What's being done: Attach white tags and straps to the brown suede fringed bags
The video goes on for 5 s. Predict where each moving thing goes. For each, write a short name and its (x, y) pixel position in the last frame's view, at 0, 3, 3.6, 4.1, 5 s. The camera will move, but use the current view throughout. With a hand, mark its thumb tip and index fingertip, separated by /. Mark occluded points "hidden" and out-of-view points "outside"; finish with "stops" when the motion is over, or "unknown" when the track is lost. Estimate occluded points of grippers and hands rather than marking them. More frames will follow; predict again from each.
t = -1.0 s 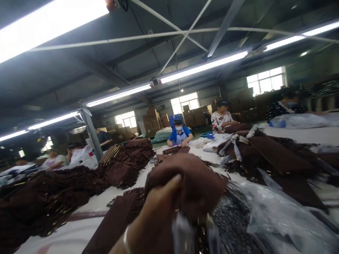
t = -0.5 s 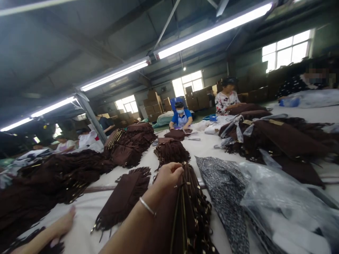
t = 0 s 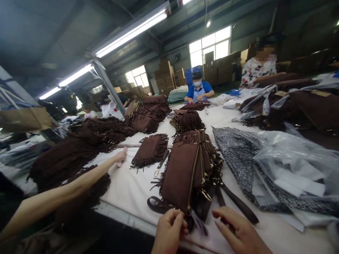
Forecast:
brown suede fringed bag: (180, 175) (188, 152) (192, 152) (191, 152) (189, 151)
clear plastic strap sleeve: hidden (263, 202) (206, 218) (206, 233) (210, 235)
left hand: (183, 211)/(183, 217) (208, 212)/(209, 216) (203, 216)/(202, 218) (197, 232)/(200, 229) (207, 219)/(207, 218)
right hand: (217, 225)/(212, 217) (274, 233)/(269, 236) (209, 200)/(209, 211) (211, 216)/(221, 227) (207, 225)/(207, 229)

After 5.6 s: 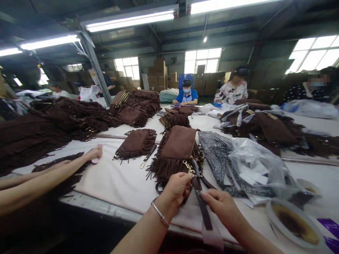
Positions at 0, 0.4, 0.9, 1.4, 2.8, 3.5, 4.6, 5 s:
clear plastic strap sleeve: (209, 222) (201, 201) (194, 199) (194, 205) (195, 206) (194, 199) (179, 201) (182, 206)
left hand: (195, 174)/(188, 179) (191, 176)/(187, 182) (182, 176)/(185, 181) (181, 177)/(184, 181) (188, 182)/(187, 182) (184, 176)/(187, 178) (183, 169)/(183, 171) (185, 168)/(185, 172)
right hand: (200, 192)/(205, 206) (190, 172)/(191, 184) (186, 170)/(184, 169) (188, 173)/(187, 178) (194, 174)/(195, 180) unknown

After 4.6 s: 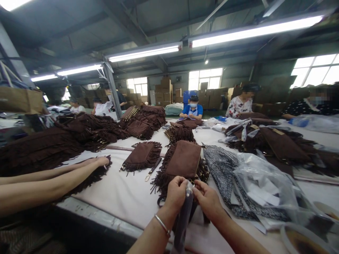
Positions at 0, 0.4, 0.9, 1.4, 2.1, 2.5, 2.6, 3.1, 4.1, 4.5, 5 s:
clear plastic strap sleeve: (184, 215) (186, 221) (185, 221) (190, 217) (189, 219) (190, 213) (190, 215) (190, 216) (191, 221) (187, 213) (188, 209)
left hand: (187, 182)/(187, 184) (189, 182)/(189, 185) (189, 181)/(187, 186) (192, 191)/(188, 193) (190, 189)/(191, 196) (192, 195)/(193, 193) (193, 193)/(193, 194) (198, 202)/(194, 201) (195, 191)/(198, 201) (193, 188)/(193, 189) (192, 198)/(197, 203)
right hand: (192, 187)/(191, 183) (191, 186)/(189, 187) (193, 189)/(191, 192) (192, 186)/(192, 190) (193, 185)/(193, 186) (195, 188)/(188, 179) (194, 188)/(188, 185) (195, 181)/(192, 184) (202, 174)/(204, 179) (202, 181)/(201, 181) (194, 186)/(192, 187)

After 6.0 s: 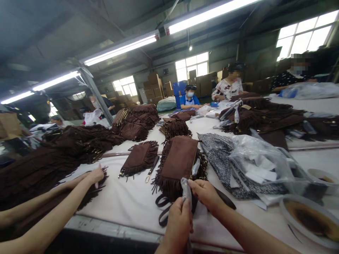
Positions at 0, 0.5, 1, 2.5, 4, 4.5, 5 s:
clear plastic strap sleeve: (187, 208) (186, 218) (185, 227) (188, 218) hidden hidden hidden
right hand: (189, 182)/(194, 195) (189, 186)/(194, 198) (182, 192)/(189, 203) (187, 186)/(194, 199) (275, 171)/(283, 187) (311, 173)/(315, 181) (313, 196)/(324, 206)

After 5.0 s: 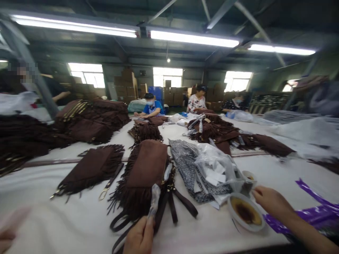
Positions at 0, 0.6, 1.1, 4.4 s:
right hand: (248, 192)/(253, 199) (146, 223)/(154, 235) (149, 225)/(155, 236) (164, 217)/(161, 211)

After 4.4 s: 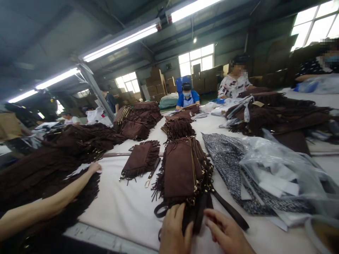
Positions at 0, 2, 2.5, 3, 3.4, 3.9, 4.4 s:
brown suede fringed bag: (177, 171) hidden hidden (178, 179) (174, 185) (171, 184) (170, 185)
clear plastic strap sleeve: hidden hidden (248, 182) (236, 210) outside (204, 241) outside
right hand: (202, 221)/(199, 212) (310, 233)/(312, 235) (253, 198)/(249, 202) unknown

